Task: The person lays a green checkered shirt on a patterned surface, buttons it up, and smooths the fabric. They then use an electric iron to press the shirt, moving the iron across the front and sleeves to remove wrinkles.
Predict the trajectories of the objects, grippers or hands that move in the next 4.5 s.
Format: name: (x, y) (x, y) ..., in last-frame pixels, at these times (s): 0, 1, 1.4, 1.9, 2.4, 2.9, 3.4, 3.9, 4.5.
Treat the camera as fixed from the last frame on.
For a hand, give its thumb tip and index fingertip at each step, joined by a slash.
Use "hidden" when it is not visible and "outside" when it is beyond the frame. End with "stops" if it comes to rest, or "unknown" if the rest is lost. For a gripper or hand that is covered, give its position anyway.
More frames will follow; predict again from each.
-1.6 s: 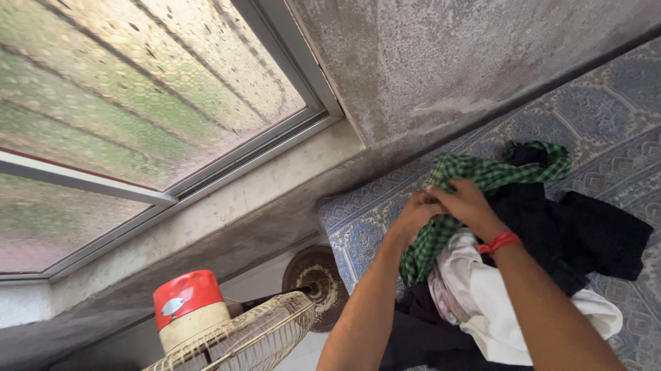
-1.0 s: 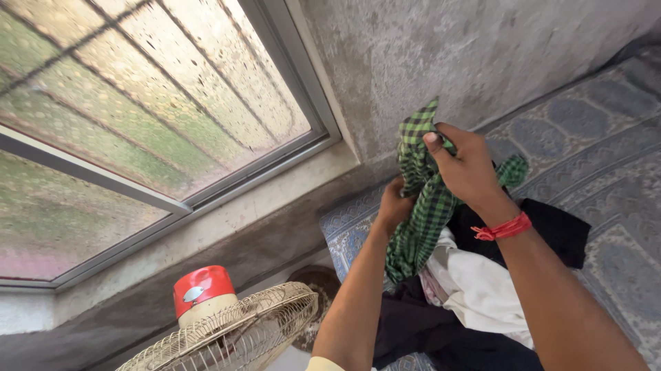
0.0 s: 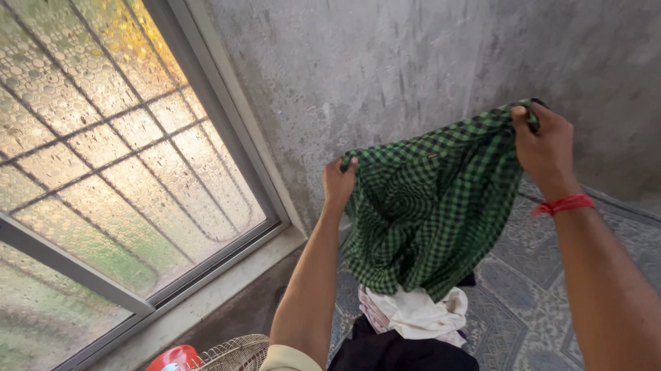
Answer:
green checkered shirt: (434, 206) (623, 245) outside (644, 342) (599, 329) (611, 310) (624, 289) (596, 308) (603, 309)
left hand: (354, 160)/(349, 166) (519, 152)/(500, 153) (566, 142)/(569, 155) (557, 201)/(552, 200) (546, 212)/(534, 221) (575, 193)/(565, 211) (644, 195)/(609, 178) (576, 266)/(583, 251) (507, 288)/(500, 266)
right hand: (516, 105)/(522, 123) outside outside outside outside outside outside (653, 270)/outside (657, 369)/outside

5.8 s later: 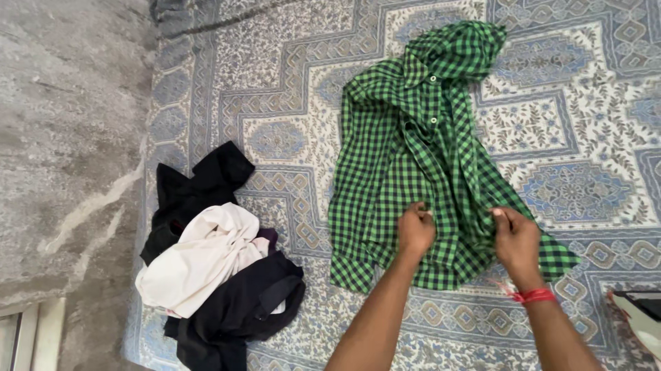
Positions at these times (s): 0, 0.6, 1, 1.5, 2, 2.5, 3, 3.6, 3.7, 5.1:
left hand: (431, 215)/(425, 205) (446, 218)/(433, 208) (352, 204)/(345, 206) (453, 235)/(456, 228) (457, 225)/(452, 222) (431, 212)/(428, 208) (447, 218)/(446, 214) (453, 219)/(455, 215) (455, 217)/(454, 212) (443, 208)/(440, 204)
right hand: (497, 212)/(494, 211) (488, 220)/(491, 213) (542, 205)/(548, 202) (468, 227)/(476, 220) (461, 232)/(467, 224) (483, 223)/(490, 222) (452, 228)/(455, 218) (462, 227)/(463, 219) (460, 227)/(461, 221) (467, 207)/(471, 211)

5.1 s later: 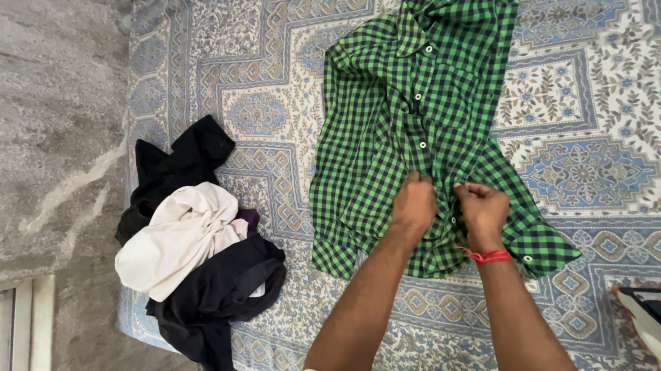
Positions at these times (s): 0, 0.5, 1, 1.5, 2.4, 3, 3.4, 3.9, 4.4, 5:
left hand: (432, 187)/(429, 184) (425, 175)/(420, 175) (421, 171)/(424, 169) (430, 168)/(428, 165) (437, 192)/(434, 188) (407, 177)/(406, 168) (403, 177)/(402, 175) (399, 173)/(395, 172) (423, 163)/(424, 159) (427, 162)/(423, 159)
right hand: (458, 186)/(463, 190) (437, 178)/(443, 173) (449, 169)/(461, 163) (438, 179)/(445, 170) (444, 199)/(441, 196) (444, 174)/(453, 177) (450, 170)/(461, 167) (450, 170)/(456, 171) (430, 170)/(437, 163) (427, 169)/(432, 169)

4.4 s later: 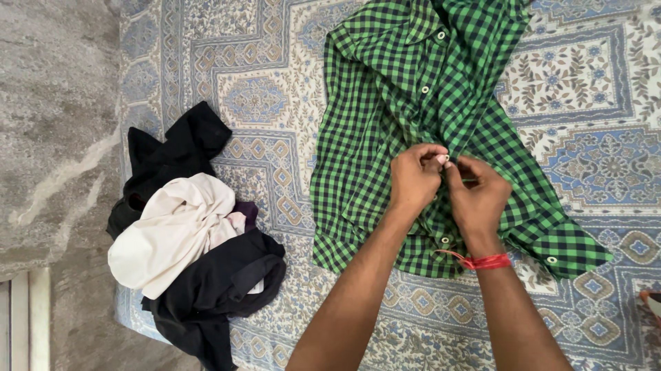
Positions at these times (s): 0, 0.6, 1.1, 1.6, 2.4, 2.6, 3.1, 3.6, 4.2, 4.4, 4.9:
left hand: (442, 156)/(443, 151) (446, 155)/(441, 152) (439, 162)/(436, 152) (440, 165)/(438, 159) (403, 159)/(411, 139) (416, 164)/(414, 142) (413, 157)/(409, 158) (444, 145)/(442, 138) (446, 148)/(449, 142) (452, 148)/(448, 144) (440, 180)/(448, 179)
right hand: (449, 164)/(457, 156) (446, 162)/(451, 163) (455, 166)/(447, 169) (466, 154)/(470, 172) (475, 154)/(483, 152) (474, 153)/(480, 151) (472, 155)/(477, 154) (452, 151)/(459, 147) (454, 157)/(454, 153) (454, 154)/(458, 151) (474, 144)/(471, 143)

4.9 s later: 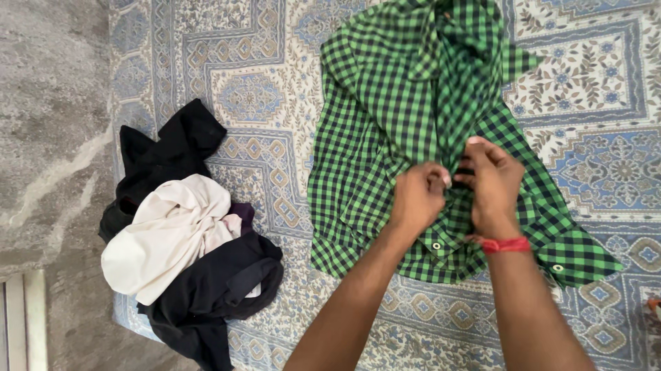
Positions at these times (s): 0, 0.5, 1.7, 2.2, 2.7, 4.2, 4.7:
green checkered shirt: (426, 139) (430, 141) (426, 143) (426, 140) (425, 139) (424, 154) (424, 151)
left hand: (436, 180)/(445, 179) (428, 131)/(416, 124) (411, 164)/(410, 162) (427, 152)/(428, 144) (425, 150)/(427, 143) (422, 115)/(434, 105) (399, 107)/(398, 106)
right hand: (472, 143)/(468, 142) (457, 149)/(456, 154) (442, 159)/(450, 158) (448, 153)/(458, 149) (441, 160)/(438, 156) (502, 115)/(506, 115) (507, 110)/(510, 109)

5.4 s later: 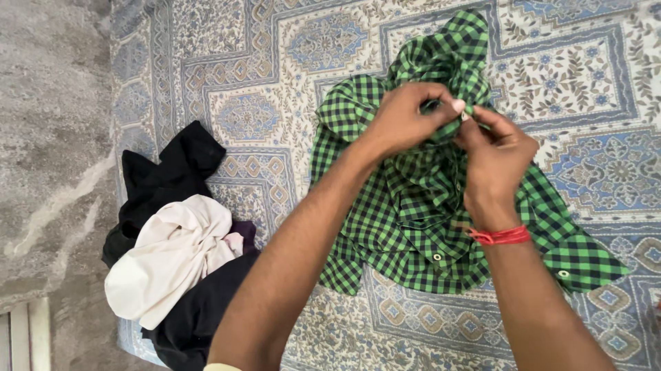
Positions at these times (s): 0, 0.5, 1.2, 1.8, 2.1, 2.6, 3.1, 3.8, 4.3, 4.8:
green checkered shirt: (429, 173) (430, 172) (427, 177) (429, 172) (431, 174) (425, 168) (429, 163) (435, 175) (437, 157) (429, 151)
left hand: (460, 109)/(452, 109) (453, 119)/(443, 119) (449, 131)/(446, 118) (432, 125)/(439, 82) (431, 132)/(441, 68) (368, 128)/(358, 90) (301, 83)/(305, 97) (363, 114)/(361, 106) (340, 93)/(333, 83) (271, 114)/(290, 106)
right hand: (466, 117)/(469, 107) (456, 129)/(467, 112) (462, 128)/(467, 121) (476, 135)/(469, 122) (455, 100)/(455, 97) (478, 78)/(464, 47) (572, 7)/(570, 17) (494, 79)/(496, 74) (521, 42)/(523, 32) (518, 8)/outside

